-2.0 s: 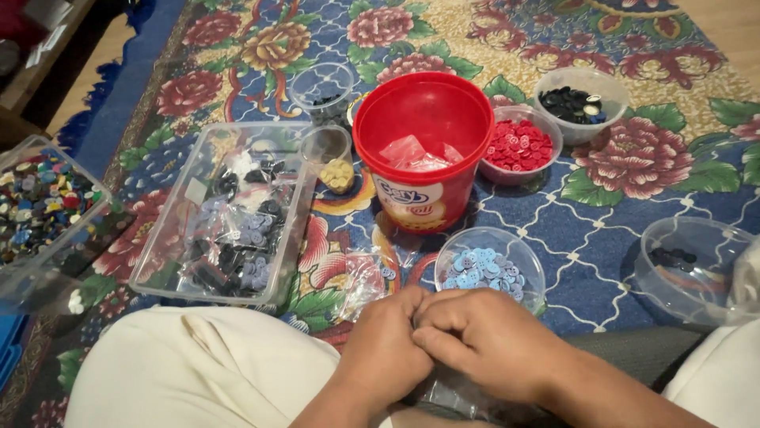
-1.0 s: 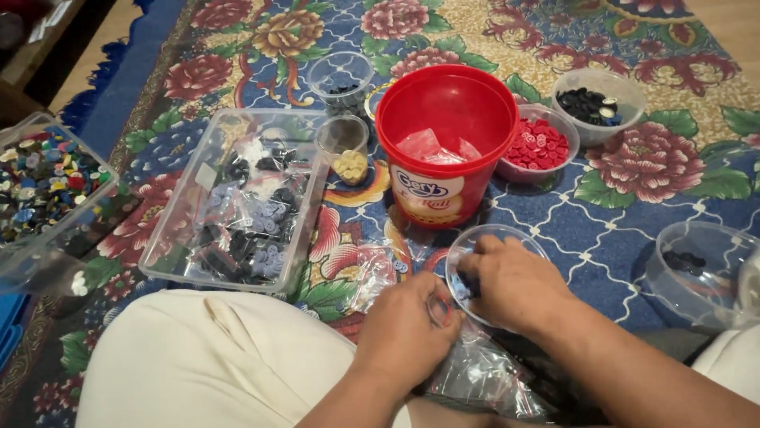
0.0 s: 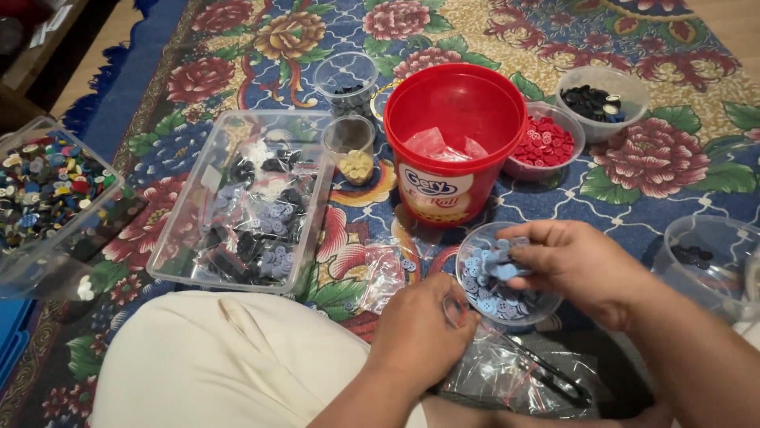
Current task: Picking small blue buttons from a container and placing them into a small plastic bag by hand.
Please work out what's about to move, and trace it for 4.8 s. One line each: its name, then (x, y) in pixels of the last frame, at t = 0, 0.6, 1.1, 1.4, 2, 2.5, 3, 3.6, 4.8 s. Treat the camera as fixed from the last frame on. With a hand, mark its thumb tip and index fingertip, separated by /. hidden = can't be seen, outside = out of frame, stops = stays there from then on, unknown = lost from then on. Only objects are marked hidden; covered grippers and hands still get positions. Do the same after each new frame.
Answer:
small clear zip bag: (452, 309) (455, 307) (458, 301) (457, 308) (450, 299) (450, 301) (453, 301) (431, 279) (451, 292)
left hand: (467, 322)/(458, 313) (469, 319)/(459, 308) (461, 310)/(453, 301) (457, 328)/(456, 312) (471, 314)/(460, 300) (465, 317)/(457, 302) (474, 325)/(457, 298) (449, 298)/(435, 272) (462, 315)/(455, 304)
right hand: (516, 254)/(498, 242) (516, 247)/(492, 248) (471, 298)/(476, 308) (475, 321)/(464, 319) (505, 293)/(495, 282) (487, 275)/(485, 282) (471, 292)/(467, 297) (480, 285)/(484, 280) (477, 272)/(470, 271)

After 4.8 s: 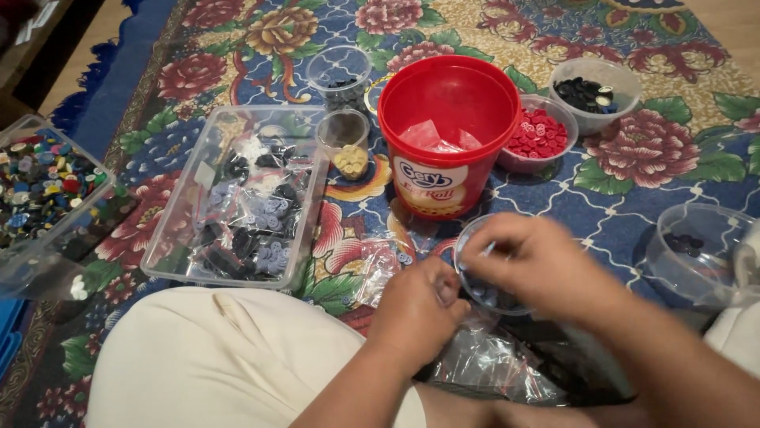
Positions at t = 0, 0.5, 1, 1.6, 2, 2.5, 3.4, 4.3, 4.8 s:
small clear zip bag: (446, 287) (448, 295) (442, 287) (440, 271) (447, 286) (458, 290) (456, 290) (455, 286) (443, 266)
left hand: (457, 310)/(451, 298) (452, 311)/(451, 282) (459, 320)/(452, 280) (434, 288)/(439, 263) (443, 307)/(452, 282) (455, 316)/(453, 278) (453, 313)/(451, 277) (456, 311)/(453, 274) (451, 290)/(443, 256)
right hand: (472, 266)/(465, 265) (459, 299)/(449, 300) (465, 301)/(464, 305) (510, 249)/(500, 241) (486, 281)/(481, 274) (491, 261)/(489, 254) (483, 272)/(477, 265) (487, 288)/(468, 286) (491, 284)/(488, 278)

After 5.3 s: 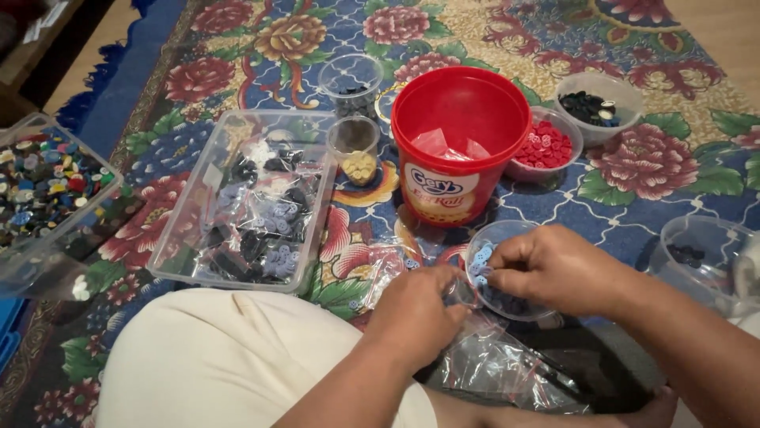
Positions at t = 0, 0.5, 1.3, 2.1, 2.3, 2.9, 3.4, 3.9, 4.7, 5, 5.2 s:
small blue button: hidden hidden hidden hidden hidden hidden hidden (518, 265) (480, 282) hidden hidden
left hand: (459, 314)/(452, 276) (464, 322)/(465, 283) (474, 323)/(470, 282) (474, 323)/(468, 279) (474, 322)/(469, 279) (472, 321)/(467, 279) stops
right hand: (500, 285)/(500, 290) (501, 297)/(502, 304) (515, 301)/(509, 303) (521, 262)/(520, 282) (523, 260)/(511, 271) (504, 287)/(504, 291) (508, 300)/(497, 292) (526, 260)/(511, 268) (496, 291)/(488, 293) (495, 293)/(477, 293) (518, 277)/(507, 274)

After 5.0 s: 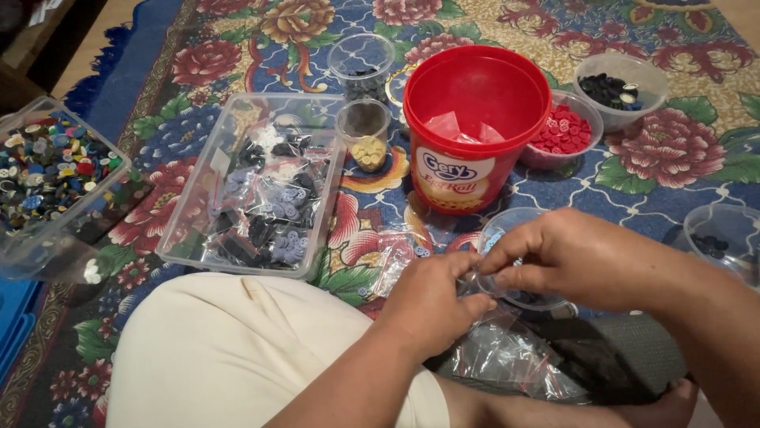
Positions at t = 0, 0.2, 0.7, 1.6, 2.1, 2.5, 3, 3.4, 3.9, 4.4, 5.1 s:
right hand: (509, 281)/(491, 280) (534, 265)/(521, 262) (532, 282)/(534, 284) (502, 286)/(500, 288) (504, 274)/(493, 283) (532, 285)/(528, 279) (526, 272)/(540, 286) (505, 267)/(504, 278) (520, 255)/(509, 258) (527, 286)/(527, 288) (541, 264)/(534, 269)

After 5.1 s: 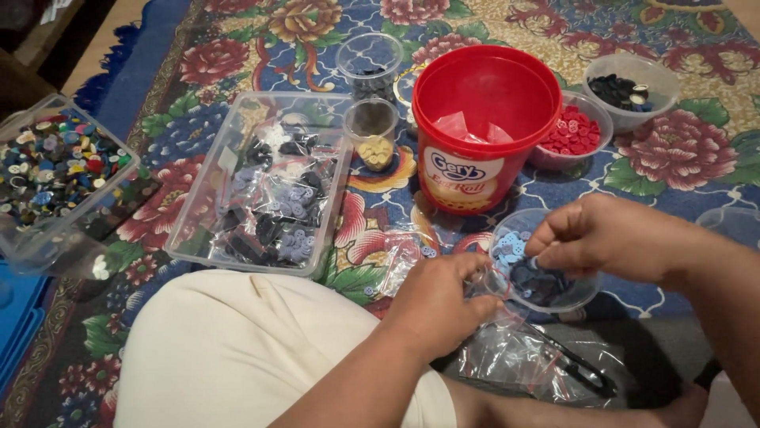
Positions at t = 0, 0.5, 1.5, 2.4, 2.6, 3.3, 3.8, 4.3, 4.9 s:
small blue button: hidden hidden (540, 265) (503, 268) hidden hidden hidden hidden hidden
small blue button: hidden hidden hidden hidden hidden (533, 256) (518, 270) (523, 263) (518, 269)
right hand: (547, 263)/(540, 268) (546, 264)/(540, 268) (551, 267)/(542, 266) (524, 276)/(511, 281) (541, 246)/(529, 242) (543, 271)/(537, 275) (522, 284)/(523, 287) (522, 277)/(510, 274) (521, 292)/(516, 288)

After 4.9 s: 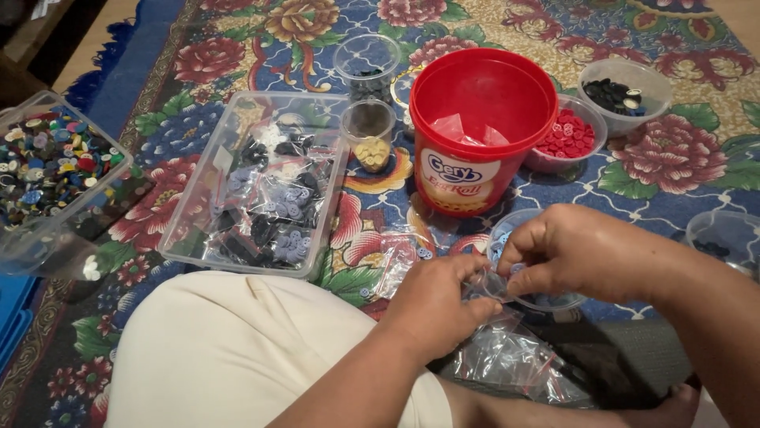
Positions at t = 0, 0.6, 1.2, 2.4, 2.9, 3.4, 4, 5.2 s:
right hand: (518, 294)/(512, 290) (537, 297)/(541, 280) (546, 265)/(550, 266) (513, 288)/(495, 281) (548, 296)/(538, 286) (550, 256)/(544, 263) (558, 254)/(551, 259) (544, 280)/(543, 285)

